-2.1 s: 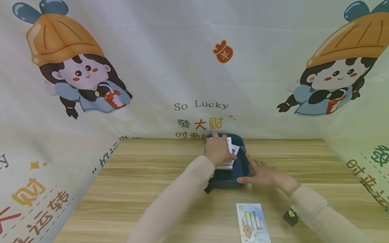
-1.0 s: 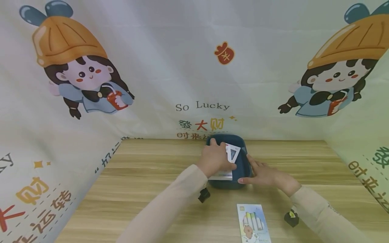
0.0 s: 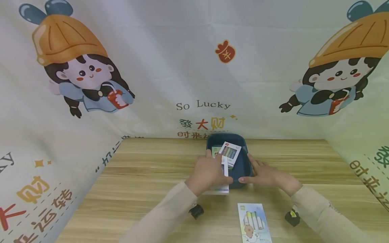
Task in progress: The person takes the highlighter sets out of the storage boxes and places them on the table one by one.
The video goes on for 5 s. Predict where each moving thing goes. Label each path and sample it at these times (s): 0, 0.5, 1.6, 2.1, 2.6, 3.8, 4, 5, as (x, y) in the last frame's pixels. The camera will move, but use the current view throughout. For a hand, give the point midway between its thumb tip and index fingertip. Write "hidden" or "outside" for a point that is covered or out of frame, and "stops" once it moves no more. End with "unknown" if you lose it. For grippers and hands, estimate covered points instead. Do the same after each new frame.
white highlighter box with red logo: (217, 175) (216, 183) (219, 201) (220, 210) (224, 216) (227, 221) stops
left hand: (218, 164) (218, 170) (220, 187) (223, 195) (226, 201) (230, 207) stops

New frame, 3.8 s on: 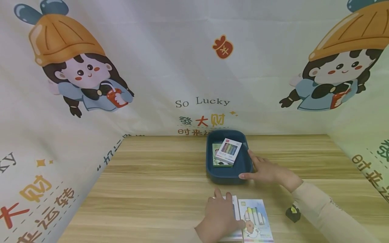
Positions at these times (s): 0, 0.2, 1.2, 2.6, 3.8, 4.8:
left hand: (230, 203) (231, 204) (230, 206) (225, 198) (221, 187) (221, 177)

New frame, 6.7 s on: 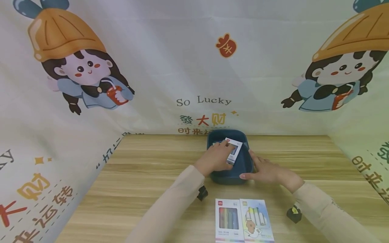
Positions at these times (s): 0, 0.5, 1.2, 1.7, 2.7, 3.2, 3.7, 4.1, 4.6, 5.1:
white highlighter box with red logo: (230, 150) (230, 150) (230, 150) (229, 150) (230, 149) (230, 149) (228, 147) (228, 145) (229, 142) (229, 139)
left hand: (226, 154) (227, 151) (229, 144) (228, 145) (228, 150) (228, 148) (226, 145) (227, 142) (228, 140) (228, 136)

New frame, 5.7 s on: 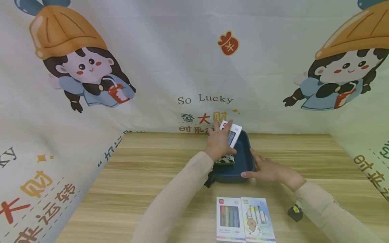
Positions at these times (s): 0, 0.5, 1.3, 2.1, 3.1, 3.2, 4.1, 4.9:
white highlighter box with red logo: (228, 136) (224, 133) (218, 134) (210, 139) (202, 147) (202, 148) (196, 161) (195, 173)
left hand: (227, 134) (224, 132) (219, 133) (212, 134) (204, 140) (203, 140) (198, 153) (197, 163)

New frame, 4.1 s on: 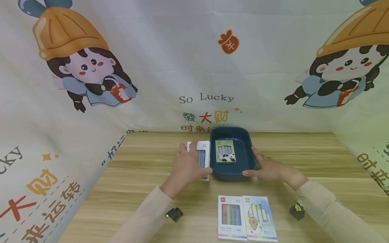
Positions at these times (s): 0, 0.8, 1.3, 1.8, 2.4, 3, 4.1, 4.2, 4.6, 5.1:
white highlighter box with red logo: (198, 160) (196, 172) (197, 180) (197, 188) (199, 200) (201, 208) (204, 212) stops
left hand: (199, 152) (198, 162) (198, 170) (198, 177) (200, 188) (203, 195) (205, 199) stops

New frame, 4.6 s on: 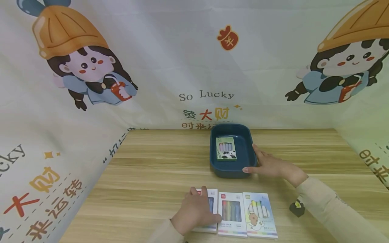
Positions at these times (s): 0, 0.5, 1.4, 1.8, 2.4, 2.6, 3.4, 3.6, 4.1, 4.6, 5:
left hand: (206, 197) (207, 197) (203, 196) (203, 195) (204, 188) (205, 187) (216, 174) (216, 170) (217, 160) (219, 155) (221, 154)

